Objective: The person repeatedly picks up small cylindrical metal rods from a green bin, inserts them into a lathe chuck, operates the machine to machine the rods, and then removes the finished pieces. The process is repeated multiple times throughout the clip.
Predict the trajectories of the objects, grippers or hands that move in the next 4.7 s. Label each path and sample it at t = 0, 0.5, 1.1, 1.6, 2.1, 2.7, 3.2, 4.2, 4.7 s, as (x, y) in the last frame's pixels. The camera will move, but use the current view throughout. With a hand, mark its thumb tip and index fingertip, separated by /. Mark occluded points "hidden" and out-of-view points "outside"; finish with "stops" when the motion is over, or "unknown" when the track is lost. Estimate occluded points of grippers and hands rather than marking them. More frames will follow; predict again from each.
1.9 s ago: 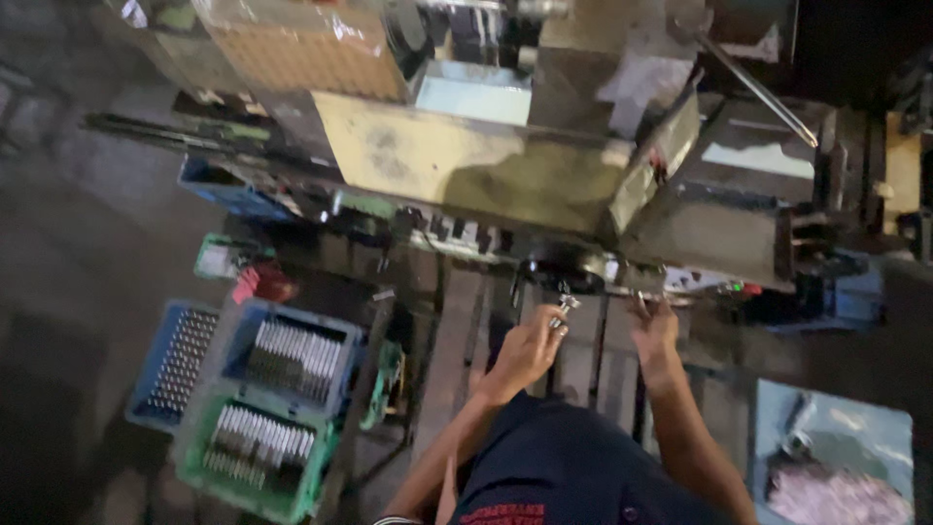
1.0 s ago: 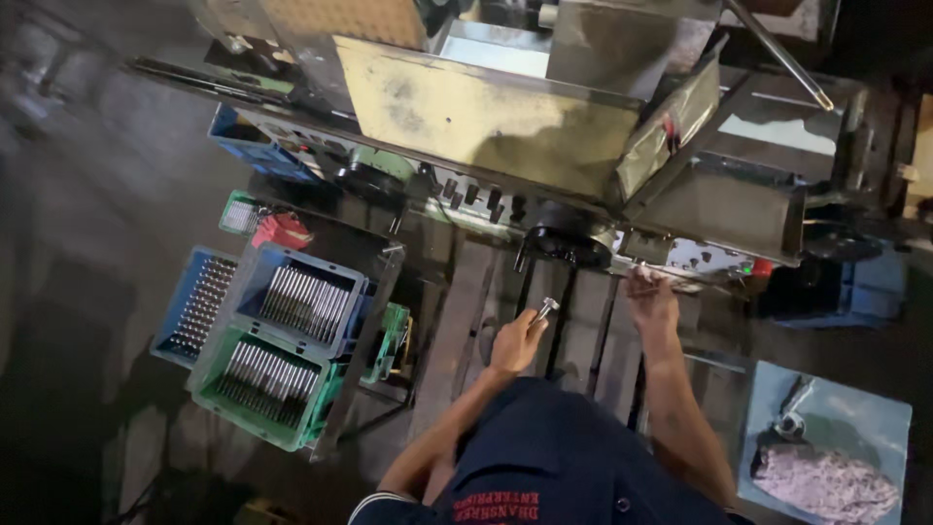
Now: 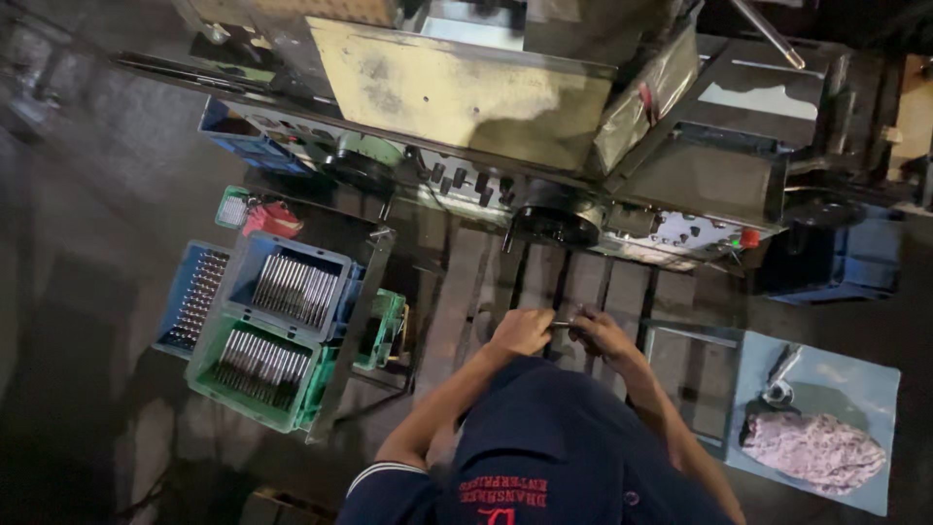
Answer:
steel rod: (561, 324) (560, 328) (554, 331) (538, 324) (551, 314) (554, 297) (526, 256) (531, 262) (522, 274)
metal driving dog clamp: (579, 331) (580, 323) (571, 322) (572, 322) (589, 324) (582, 326) (570, 277) (573, 286) (553, 294)
metal snap gauge: (380, 235) (380, 235) (380, 235) (380, 235) (380, 235) (393, 233) (498, 257) (524, 277) (516, 288)
left hand: (549, 333)/(549, 319) (550, 336)/(551, 324) (544, 336)/(547, 329) (497, 314)/(492, 311) (389, 244)/(391, 230) (400, 239)/(393, 239) (506, 266)/(496, 264) (528, 281)/(519, 281) (523, 288)/(514, 286)
right hand: (573, 317)/(574, 330) (567, 323)/(564, 333) (559, 328)/(556, 331) (559, 324)/(549, 321) (573, 319)/(564, 319) (574, 307)/(566, 306) (547, 274)/(535, 262) (551, 281)/(539, 270) (540, 288)/(537, 278)

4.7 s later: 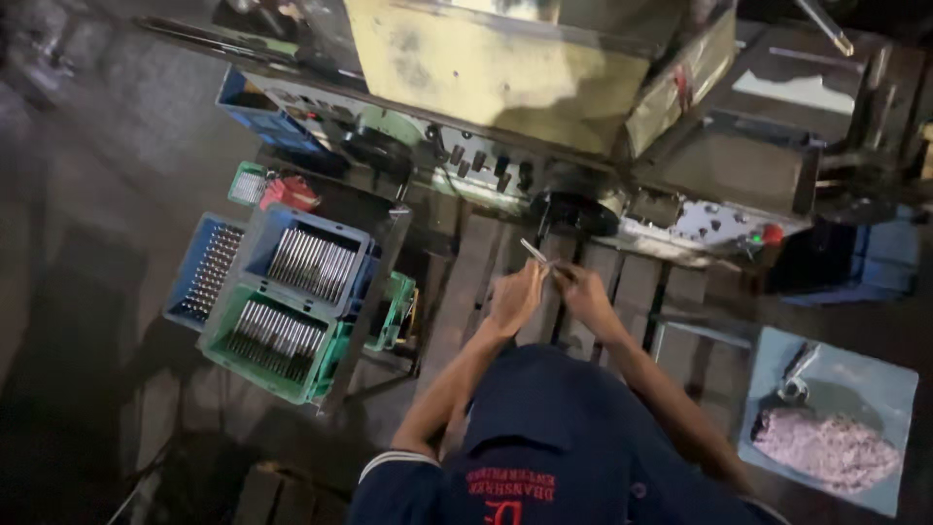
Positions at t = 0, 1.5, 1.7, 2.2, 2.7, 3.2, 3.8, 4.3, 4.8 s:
steel rod: (542, 258) (566, 304) (570, 293) (550, 308) (531, 322) (513, 335) (508, 326) (387, 287) (342, 246)
metal driving dog clamp: (573, 280) hidden (567, 271) (565, 273) (553, 271) (564, 279) (576, 288) (571, 331) (561, 326)
metal snap gauge: (541, 268) (403, 220) stops
small metal key wrench: hidden hidden hidden (577, 281) (569, 282) (580, 297) (590, 290) (582, 329) (571, 325)
left hand: (544, 272)/(534, 270) (499, 246)/(505, 245) (561, 279)/(573, 292) (563, 277)/(566, 275) (557, 271)/(557, 267) (548, 284)/(551, 288) (521, 297)/(520, 304) (388, 276)/(384, 267) (343, 256)/(338, 244)
right hand: (560, 273)/(557, 264) (578, 309)/(574, 296) (570, 301)/(565, 287) (587, 276)/(584, 289) (572, 280)/(574, 292) (572, 296)/(588, 301) (574, 285)/(568, 289) (563, 325)/(562, 333) (553, 323)/(553, 325)

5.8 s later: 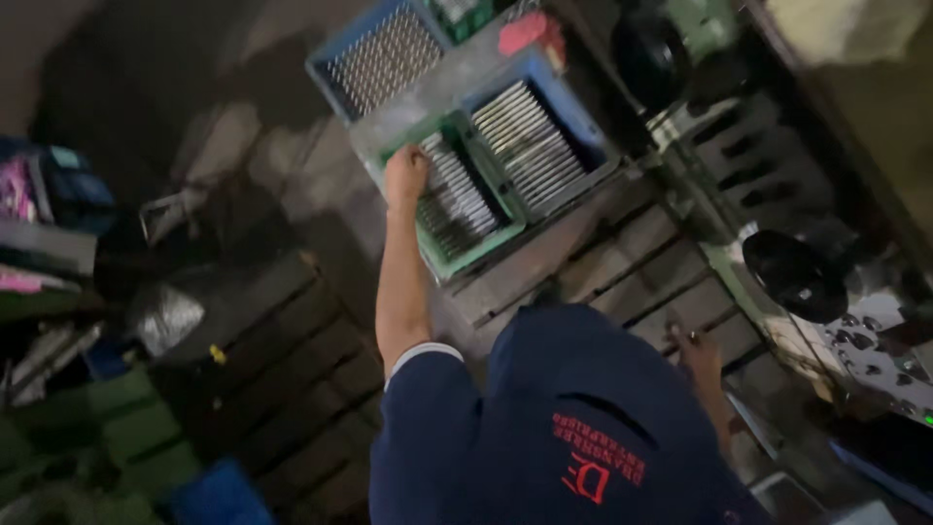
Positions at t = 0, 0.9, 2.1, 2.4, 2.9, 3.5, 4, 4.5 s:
steel rod: hidden (583, 274) outside outside outside outside hidden hidden
metal driving dog clamp: (679, 334) (653, 279) outside outside outside outside hidden hidden
small metal key wrench: hidden (660, 281) (855, 302) outside (931, 315) (924, 338) hidden hidden
left hand: (423, 158)/(428, 158) (592, 260)/(599, 268) (864, 286)/(876, 288) (910, 294)/(923, 291) (915, 288)/(926, 297) (889, 294)/(905, 303) (853, 383)/(917, 399) outside
right hand: (671, 323)/(671, 340) (648, 281)/(649, 267) outside/(885, 336) outside/(911, 342) outside/(909, 352) (928, 352)/(926, 360) (834, 346)/(812, 379) outside

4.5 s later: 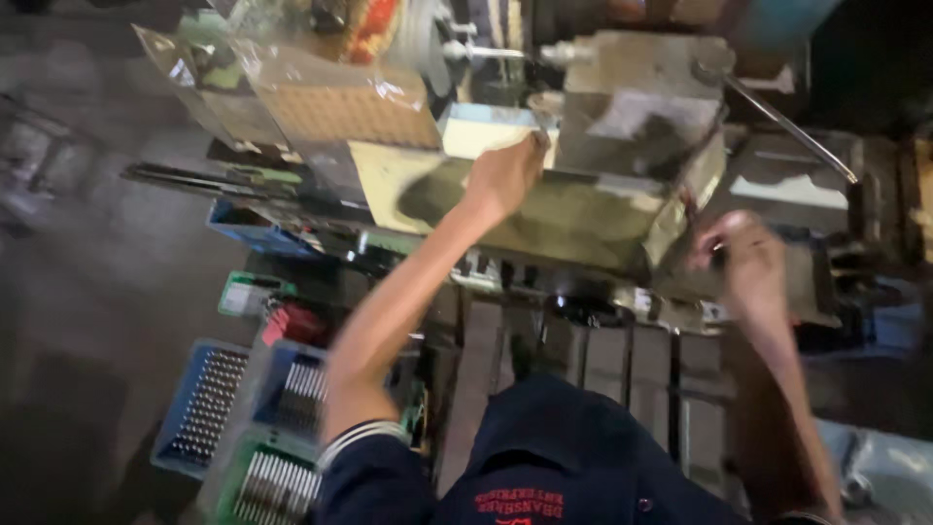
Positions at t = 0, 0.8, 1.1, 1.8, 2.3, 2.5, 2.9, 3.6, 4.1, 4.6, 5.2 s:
steel rod: (493, 52) (511, 70) (512, 86) hidden hidden hidden hidden (507, 92) (584, 362) (575, 390) (597, 403)
metal driving dog clamp: hidden hidden (476, 73) (477, 55) (481, 54) (483, 57) (485, 50) (485, 50) hidden hidden hidden
metal driving dog clamp: (468, 50) (484, 63) (491, 82) hidden hidden hidden hidden (482, 61) (591, 355) (612, 410) (633, 417)
steel tailstock lever: (789, 128) (768, 127) (782, 126) (783, 124) (779, 135) (784, 136) (805, 134) stops
left hand: (535, 158)/(539, 160) (514, 63)/(515, 71) (516, 76)/(520, 82) (509, 68)/(513, 75) (512, 69)/(514, 76) (513, 69)/(515, 77) (500, 80)/(501, 87) (507, 85)/(516, 72) (581, 365)/(573, 362) (428, 325)/(425, 328) (403, 333)/(402, 338)
right hand: (726, 221)/(711, 245) (790, 169)/(800, 174) (803, 164)/(806, 177) (802, 165)/(809, 172) (800, 181)/(817, 182) (801, 179)/(806, 183) (836, 214)/(829, 209) (711, 341)/(696, 334) (613, 359)/(602, 355) (595, 385)/(589, 394) (610, 398)/(605, 413)

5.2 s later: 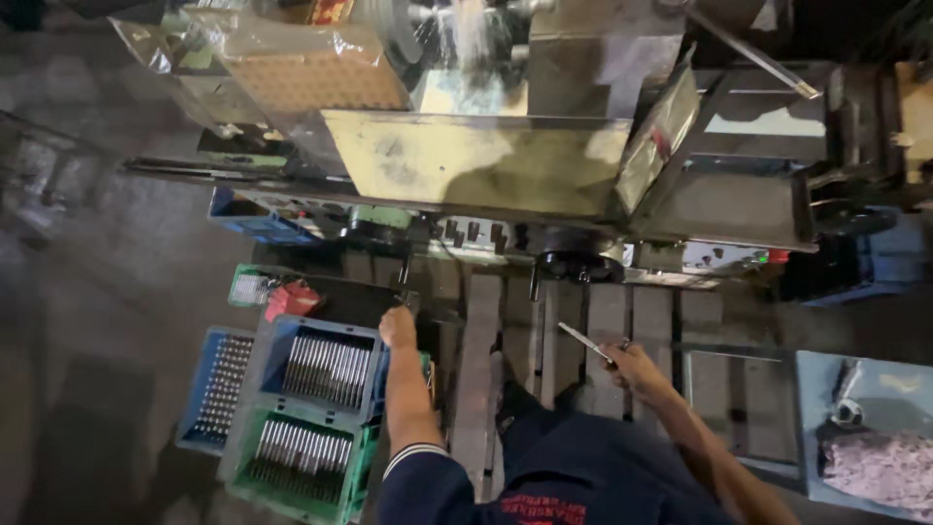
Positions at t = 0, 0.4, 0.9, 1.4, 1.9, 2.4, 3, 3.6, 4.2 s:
steel rod: (586, 343) (553, 311) (549, 296) (558, 289) (554, 282) (538, 308) (557, 328) (566, 348) hidden
metal driving dog clamp: (620, 351) (609, 335) (594, 313) (600, 312) (602, 298) (576, 320) (593, 332) (575, 326) (554, 320)
metal snap gauge: (404, 302) (487, 299) (543, 304) (555, 297) (532, 302) (525, 303) (407, 322) (403, 300) (403, 300)
left hand: (402, 305)/(403, 311) (486, 302)/(482, 300) (544, 308)/(536, 303) (545, 300)/(542, 302) (535, 302)/(525, 303) (526, 307)/(517, 306) (409, 301)/(405, 305) (464, 297)/(458, 295) (564, 320)/(567, 321)
right hand: (603, 343)/(599, 358) (575, 320)/(565, 319) (576, 313)/(560, 304) (573, 309)/(557, 295) (569, 300)/(556, 294) (551, 321)/(540, 312) (573, 337)/(573, 341) (580, 352)/(574, 341) (593, 311)/(584, 314)

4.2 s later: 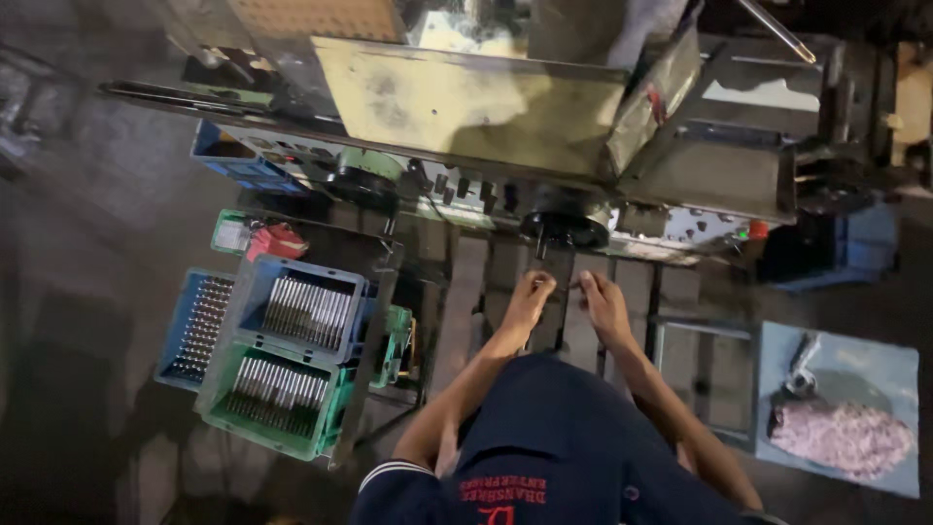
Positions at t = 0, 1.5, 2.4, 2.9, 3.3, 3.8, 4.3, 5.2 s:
steel rod: hidden (585, 298) (585, 290) (580, 309) (583, 318) (583, 323) (581, 330) (609, 358)
metal driving dog clamp: (542, 281) (575, 273) (538, 258) (537, 270) (539, 277) (537, 284) (536, 289) (556, 312)
micrometer: (802, 367) (835, 368) (641, 271) (629, 288) (634, 296) (643, 297) (646, 304) (638, 303)
small metal key wrench: (574, 286) (556, 262) (522, 255) (518, 268) (521, 274) (521, 280) (522, 286) (536, 307)
left hand: (552, 281)/(555, 283) (589, 282)/(577, 270) (549, 250)/(550, 262) (550, 266)/(550, 275) (554, 273)/(553, 286) (550, 279)/(551, 289) (550, 285)/(552, 293) (574, 312)/(572, 316)
right hand: (581, 274)/(572, 277) (818, 362)/(844, 370) (648, 261)/(627, 242) (655, 266)/(616, 259) (656, 278)/(621, 277) (674, 278)/(617, 273) (710, 286)/(614, 264) (659, 287)/(607, 278)

